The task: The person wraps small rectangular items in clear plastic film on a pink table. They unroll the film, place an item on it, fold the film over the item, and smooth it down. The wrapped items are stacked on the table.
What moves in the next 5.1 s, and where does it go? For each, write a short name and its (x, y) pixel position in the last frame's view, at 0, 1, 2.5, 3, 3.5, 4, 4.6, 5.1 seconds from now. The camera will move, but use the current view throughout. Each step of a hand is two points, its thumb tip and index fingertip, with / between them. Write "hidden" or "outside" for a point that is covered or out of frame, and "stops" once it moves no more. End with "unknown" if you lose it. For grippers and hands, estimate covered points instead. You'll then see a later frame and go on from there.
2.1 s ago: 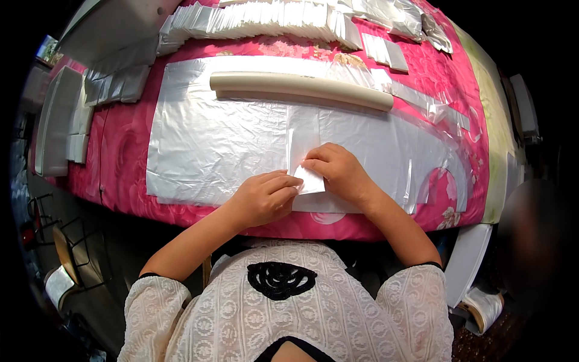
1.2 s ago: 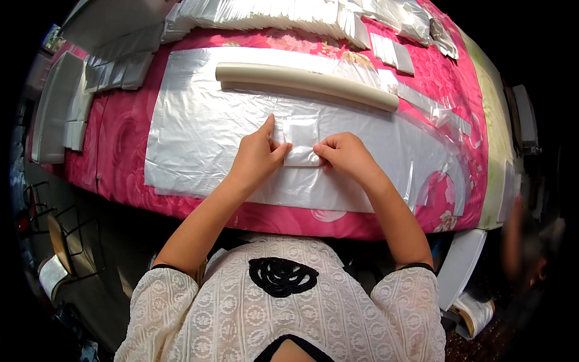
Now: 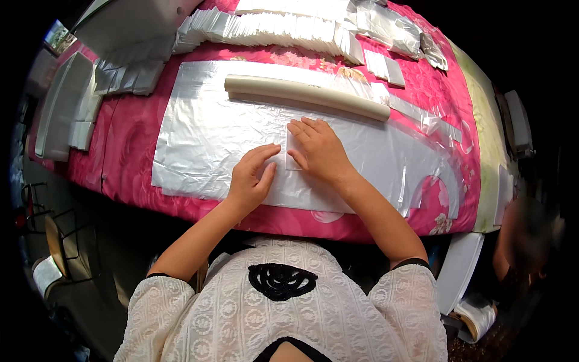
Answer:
folded white plastic bag: (297, 149) (362, 80) (379, 72) hidden hidden hidden hidden hidden
stack of folded plastic bags: (385, 68) (385, 68) (374, 70) (379, 54) (305, 170) (303, 180) (305, 166) (187, 132)
left hand: (273, 167)/(271, 146) (239, 228)/(242, 215) (258, 220)/(261, 197) (256, 209)/(257, 182) (314, 195)/(294, 159) (301, 184)/(300, 165) (292, 179)/(293, 161) (178, 142)/(180, 135)
right hand: (291, 153)/(293, 126) (367, 86)/(366, 82) (370, 68)/(378, 69) (375, 61)/(380, 55) (297, 188)/(310, 145) (316, 180)/(305, 154) (312, 173)/(312, 153) (283, 181)/(282, 157)

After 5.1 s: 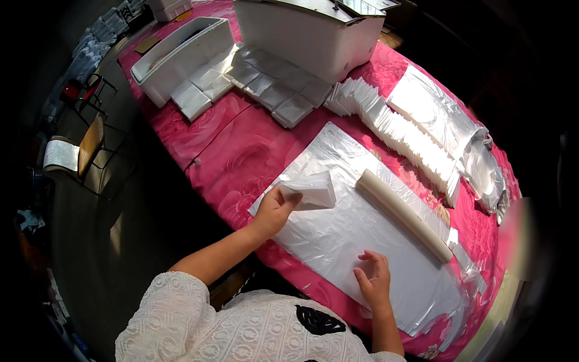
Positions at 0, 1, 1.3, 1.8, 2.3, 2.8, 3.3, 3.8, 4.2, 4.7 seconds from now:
stack of folded plastic bags: (309, 191) (227, 97) (224, 94) stops
stack of folded plastic bags: hidden hidden hidden hidden hidden hidden (446, 178) (456, 188) (390, 222) (372, 260)
left hand: (298, 194)/(301, 187) (220, 90)/(224, 94) (219, 96)/(214, 98) (240, 103)/(241, 86) (233, 97)/(237, 80) (287, 174)/(302, 154) (297, 185)/(314, 164) (322, 192)/(337, 168) (388, 241)/(389, 221) (372, 277)/(381, 241)
right hand: (354, 271)/(365, 254) (335, 263)/(341, 251) (335, 264)/(340, 253) (335, 263)/(338, 253) (362, 249)/(365, 237) (443, 177)/(451, 190) (445, 178)/(451, 185) (460, 190)/(461, 191) (381, 246)/(395, 229) (357, 268)/(388, 239)

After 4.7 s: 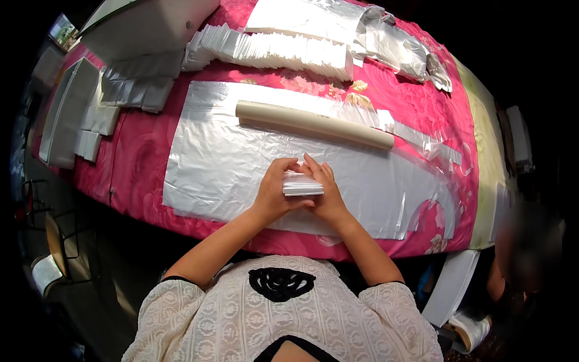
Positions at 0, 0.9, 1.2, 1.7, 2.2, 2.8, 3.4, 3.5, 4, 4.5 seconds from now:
stack of folded plastic bags: (302, 185) (304, 185) (304, 187) (305, 190) (305, 191) (293, 170) (281, 163) (287, 175) (295, 185) (295, 186)
left hand: (312, 202)/(296, 162) (301, 189)/(301, 182) (301, 191)/(302, 183) (301, 193)/(304, 183) (298, 194)/(301, 185) (297, 185)/(295, 172) (287, 182)/(282, 164) (285, 189)/(284, 168) (293, 211)/(279, 161) (285, 202)/(281, 174)
right hand: (294, 199)/(306, 155) (301, 195)/(302, 167) (326, 202)/(318, 169) (322, 188)/(314, 179) (351, 81)/(358, 63) (362, 80)/(360, 74) (296, 202)/(293, 175) (301, 191)/(299, 160) (294, 200)/(301, 154) (304, 200)/(307, 155)

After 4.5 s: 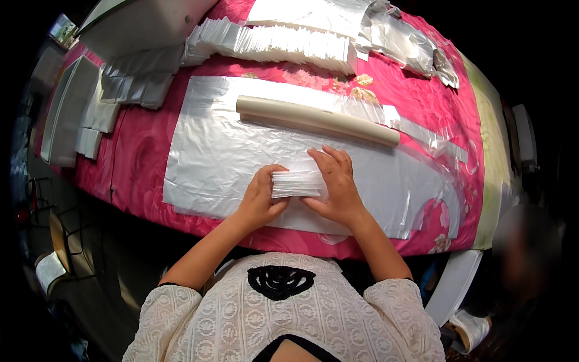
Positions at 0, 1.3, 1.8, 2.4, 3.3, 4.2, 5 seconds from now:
cream plastic pipe: (319, 118) (319, 118) (319, 118) (319, 118) (352, 184) (369, 186) (361, 194)
stack of folded plastic bags: (296, 184) (99, 151) (98, 146) stops
translucent white plastic bag: (294, 157) (294, 157) (294, 157) (294, 157) (294, 157) (335, 167) (344, 172)
left hand: (286, 199)/(282, 171) (104, 156)/(106, 156) (99, 144)/(102, 147) (97, 158)/(96, 157) (353, 218)/(360, 175) (346, 198)/(343, 183) (284, 161)/(300, 143)
right hand: (306, 197)/(309, 151) (287, 191)/(289, 158) (284, 194)/(287, 161) (305, 168)/(308, 137) (418, 184)/(427, 171) (328, 239)/(334, 226) (341, 258)/(352, 257)

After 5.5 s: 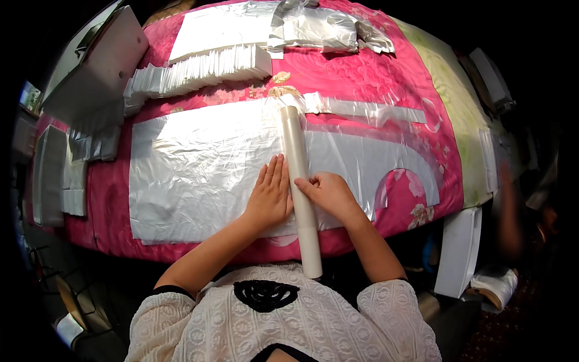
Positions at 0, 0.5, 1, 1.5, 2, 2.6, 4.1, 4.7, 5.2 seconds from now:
cream plastic pipe: (300, 188) (302, 184) (302, 184) (303, 188) (206, 200) (183, 201) (215, 222) (219, 244) (243, 223)
translucent white plastic bag: (262, 163) (262, 156) (234, 156) (178, 185) (149, 204) (131, 208) (211, 202) (228, 192) (256, 164)
left hand: (288, 194)/(283, 162) (291, 195)/(284, 163) (297, 194)/(290, 161) (233, 226)/(234, 201) (172, 253)/(159, 234) (162, 216)/(153, 199) (198, 265)/(219, 262) (208, 288)/(215, 276) (197, 262)/(198, 240)
right hand: (297, 180)/(311, 187) (391, 71)/(378, 66) (156, 168)/(166, 128) (295, 198)/(290, 167) (194, 299)/(175, 281) (196, 238)/(179, 210) (240, 124)/(246, 118) (265, 131)/(270, 136) (292, 106)/(294, 109)

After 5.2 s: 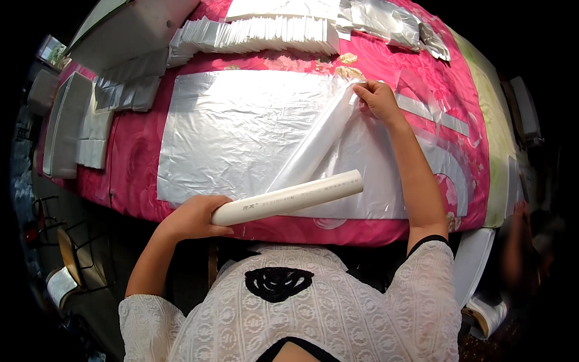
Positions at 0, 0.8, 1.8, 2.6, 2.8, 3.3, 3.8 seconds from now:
cream plastic pipe: (285, 199) (283, 169) (296, 119) (298, 99) stops
translucent white plastic bag: (317, 140) (296, 143) (292, 165) (295, 178) (295, 178) (295, 142) (296, 141)
left hand: (228, 235)/(232, 210) (295, 242)/(296, 195) (304, 242)/(304, 205) (284, 231)/(292, 215) (274, 210)/(290, 182) (282, 166)/(277, 140) (300, 191)/(292, 155)
right hand: (353, 88)/(353, 92) (305, 145)/(303, 125) (311, 130)/(304, 109) (310, 188)/(297, 177) (309, 185)/(296, 176) (305, 161)/(307, 165) (305, 165)/(310, 142)

